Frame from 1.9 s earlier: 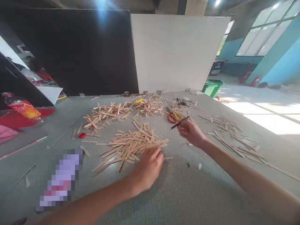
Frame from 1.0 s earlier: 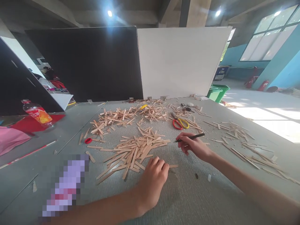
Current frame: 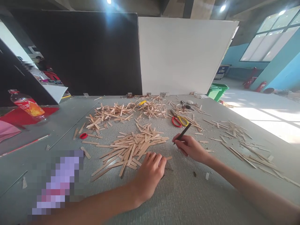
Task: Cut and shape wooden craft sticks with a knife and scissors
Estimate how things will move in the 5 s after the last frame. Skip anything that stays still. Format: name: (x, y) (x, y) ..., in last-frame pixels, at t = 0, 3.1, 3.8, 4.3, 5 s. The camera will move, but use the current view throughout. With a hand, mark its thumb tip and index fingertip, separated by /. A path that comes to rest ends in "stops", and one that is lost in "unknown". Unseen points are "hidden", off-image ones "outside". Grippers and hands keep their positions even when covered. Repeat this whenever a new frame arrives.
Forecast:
black pen: (182, 133) hidden (184, 134) (185, 136) (184, 140)
wooden craft stick: (165, 159) (163, 165) (162, 162) (161, 156) (163, 159)
left hand: (156, 166)/(164, 165) (174, 195)/(177, 188) (159, 173)/(163, 168) (157, 169)/(160, 163) (154, 167)/(159, 166)

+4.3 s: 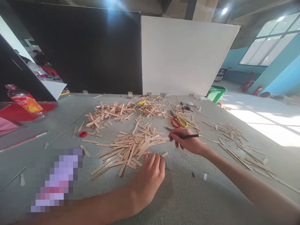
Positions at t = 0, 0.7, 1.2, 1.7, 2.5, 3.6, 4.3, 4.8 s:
black pen: (185, 137) (184, 141) (179, 152) (180, 151) (193, 141) (189, 152) (182, 150) (182, 152)
wooden craft stick: (161, 156) (163, 159) (160, 153) (155, 153) stops
left hand: (157, 168)/(160, 163) (153, 167)/(158, 166) (150, 160)/(155, 161) (134, 137)/(139, 142) (168, 183)/(172, 175) (171, 189)/(167, 173) (171, 184)/(165, 167) (171, 184)/(169, 166)
right hand: (171, 136)/(170, 140) (168, 144)/(171, 146) (168, 145)/(164, 144) (169, 144)/(168, 145) (179, 141)/(179, 144) (171, 152)/(175, 155) (164, 154)/(172, 161) (164, 154)/(172, 160)

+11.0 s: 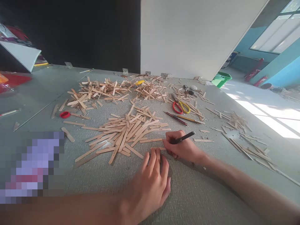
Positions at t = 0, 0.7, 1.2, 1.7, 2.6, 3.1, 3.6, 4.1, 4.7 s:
black pen: (180, 139) (194, 129) (181, 139) (181, 140) (181, 139) (182, 140) (182, 139) (185, 138) (187, 139)
right hand: (164, 144)/(172, 148) (167, 132)/(175, 140) (159, 144)/(169, 149) (159, 143)/(167, 150) (161, 144)/(170, 150) (162, 143)/(172, 149) stops

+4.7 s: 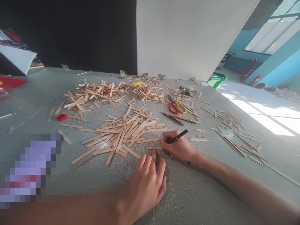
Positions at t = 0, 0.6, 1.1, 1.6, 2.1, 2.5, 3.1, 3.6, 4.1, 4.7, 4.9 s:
black pen: (176, 137) (173, 121) (199, 114) stops
slim metal craft knife: (186, 119) (186, 119) (186, 119) (186, 119) (188, 115) (189, 112) (185, 120) (188, 135) (181, 140) (179, 141) (179, 143)
wooden craft stick: (158, 148) (161, 155) (162, 154) (163, 153) (164, 153) (164, 153) (161, 149) stops
left hand: (165, 175)/(161, 156) (166, 176)/(169, 157) (165, 179)/(168, 168) (165, 180)/(167, 165) (159, 180)/(167, 165) (158, 179)/(168, 162) (165, 180)/(166, 154) (165, 180)/(166, 153) (165, 179)/(170, 155) (163, 181)/(169, 155) (163, 183)/(169, 155)
right hand: (161, 144)/(167, 148) (178, 126)/(177, 128) (207, 120)/(208, 121) (193, 114)/(189, 115) unknown

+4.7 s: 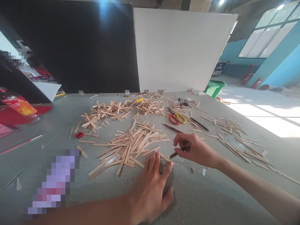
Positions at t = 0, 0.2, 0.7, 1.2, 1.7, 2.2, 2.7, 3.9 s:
slim metal craft knife: (180, 150) (181, 152) (182, 149) (184, 153) (183, 154) (183, 154) (183, 157) (186, 152)
left hand: (170, 189)/(173, 163) (169, 190)/(173, 164) (170, 190)/(173, 163) (171, 192)/(173, 167) (177, 192)/(173, 168) (177, 193)/(175, 167) (178, 193)/(176, 169) (177, 194)/(177, 164)
right hand: (178, 150)/(177, 149) (174, 152)/(175, 154) (169, 149)/(173, 158) (167, 153)/(170, 158) (167, 153)/(169, 158) (167, 153)/(169, 158) (167, 153)/(174, 161) (168, 153)/(172, 158)

